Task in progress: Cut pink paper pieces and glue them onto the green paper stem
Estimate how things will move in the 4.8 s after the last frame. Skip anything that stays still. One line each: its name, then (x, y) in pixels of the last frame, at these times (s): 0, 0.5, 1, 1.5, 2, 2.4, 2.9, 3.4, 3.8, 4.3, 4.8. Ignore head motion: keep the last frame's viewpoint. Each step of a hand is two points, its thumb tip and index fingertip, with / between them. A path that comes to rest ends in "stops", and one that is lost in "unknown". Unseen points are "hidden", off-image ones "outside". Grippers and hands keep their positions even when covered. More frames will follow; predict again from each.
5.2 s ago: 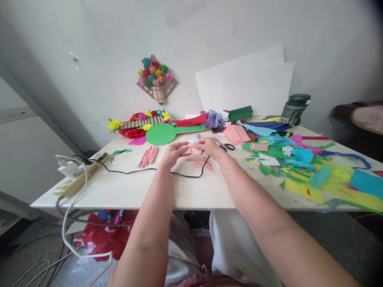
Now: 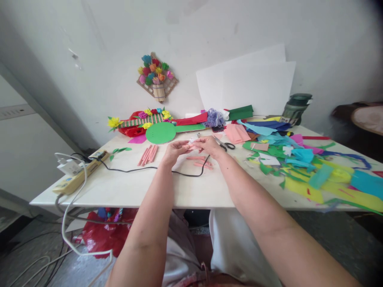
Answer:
pink folded paper piece: (190, 146) (191, 149) (192, 146) (191, 148) (194, 146) (193, 151) (184, 143) (184, 143) (183, 142) stops
white hot glue gun: (193, 141) (193, 141) (193, 141) (193, 141) (193, 141) (193, 141) (193, 141) (195, 142) (199, 128) (199, 132) hidden
left hand: (190, 147)/(189, 142) (193, 151)/(195, 150) (193, 150)/(190, 151) (195, 146)/(193, 149) (197, 147)/(195, 150) (197, 151)/(194, 154) (186, 144)/(187, 147) (187, 144)/(186, 145) (185, 144)/(185, 145) stops
right hand: (191, 144)/(193, 144) (192, 148)/(192, 148) (196, 135)/(197, 140) (191, 141)/(195, 145) (193, 142)/(198, 146) (191, 146)/(197, 149) (207, 139)/(206, 140) (202, 146)/(202, 141) (208, 135)/(208, 128) (204, 133)/(205, 132) unknown

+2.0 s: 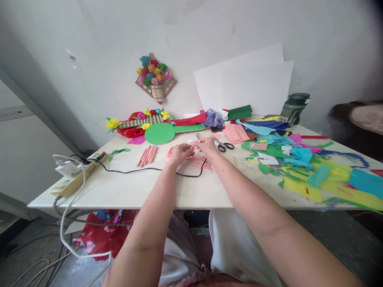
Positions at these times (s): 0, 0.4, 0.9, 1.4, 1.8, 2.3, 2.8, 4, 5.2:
pink folded paper piece: (193, 147) (192, 151) (183, 144) (183, 144) (182, 143) (181, 144) (180, 144) (174, 137) (180, 141)
white hot glue gun: (191, 142) (191, 142) (191, 142) (194, 142) (198, 129) (199, 132) hidden (189, 136) (202, 130)
left hand: (196, 147)/(194, 150) (196, 152)/(193, 154) (185, 144)/(186, 147) (186, 145)/(185, 146) (184, 144)/(183, 146) (184, 145)/(183, 146) (182, 144)/(182, 144) (175, 139)/(174, 139) (179, 142)/(181, 141)
right hand: (191, 143)/(197, 147) (190, 146)/(196, 149) (206, 140)/(205, 140) (201, 146)/(201, 142) (207, 135)/(207, 128) (203, 133)/(204, 133) unknown

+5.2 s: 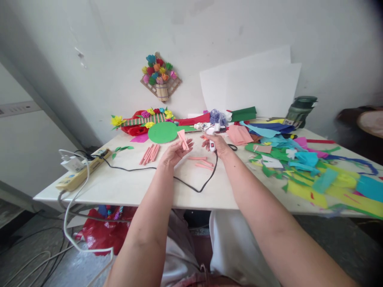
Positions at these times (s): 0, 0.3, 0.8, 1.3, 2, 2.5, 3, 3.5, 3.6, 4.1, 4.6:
white hot glue gun: (211, 130) (211, 129) (207, 131) (205, 134) (210, 130) (206, 134) stops
right hand: (203, 135)/(203, 138) (202, 135)/(204, 137) (201, 140)/(201, 141) (200, 141)/(200, 145) (203, 137)/(205, 141) (202, 142)/(206, 147) stops

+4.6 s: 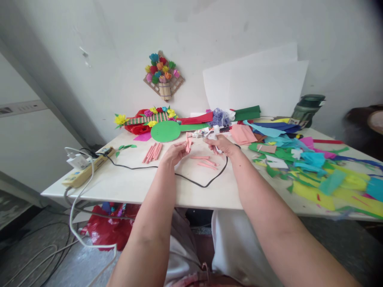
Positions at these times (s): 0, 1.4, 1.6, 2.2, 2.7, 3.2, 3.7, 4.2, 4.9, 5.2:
pink folded paper piece: (189, 143) (186, 141) (186, 141) (185, 139) (185, 140) (184, 139) (184, 140) (184, 140) stops
white hot glue gun: (208, 134) (206, 136) (206, 136) (206, 138) (205, 138) (205, 139) (205, 138) (205, 139) (217, 127) (213, 135)
left hand: (188, 143)/(191, 142) (185, 142)/(188, 139) (184, 141)/(187, 139) (183, 141)/(185, 140) (184, 140)/(185, 140) (183, 140)/(185, 139) (183, 140)/(185, 140) (183, 140)/(184, 139) stops
right hand: (203, 140)/(211, 147) (202, 143)/(210, 147) (202, 144)/(211, 147) (202, 146)/(211, 148) (201, 146)/(210, 150) (201, 147)/(210, 149) (202, 146)/(210, 149) (201, 148)/(209, 150) (210, 132)/(213, 138) (210, 141)/(213, 137)

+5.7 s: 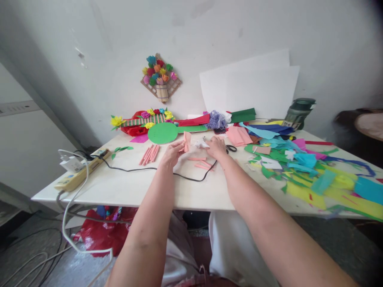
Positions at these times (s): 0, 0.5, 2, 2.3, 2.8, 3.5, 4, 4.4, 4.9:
left hand: (186, 143)/(187, 142) (190, 146)/(191, 145) (190, 146)/(192, 149) (190, 146)/(191, 145) (191, 144)/(192, 146) (190, 143)/(190, 143) stops
right hand: (205, 146)/(205, 144) (194, 139)/(194, 144) (195, 141)/(195, 144) (194, 140)/(195, 141) (194, 137)/(193, 143) (195, 135)/(194, 143) (191, 142)/(189, 145) stops

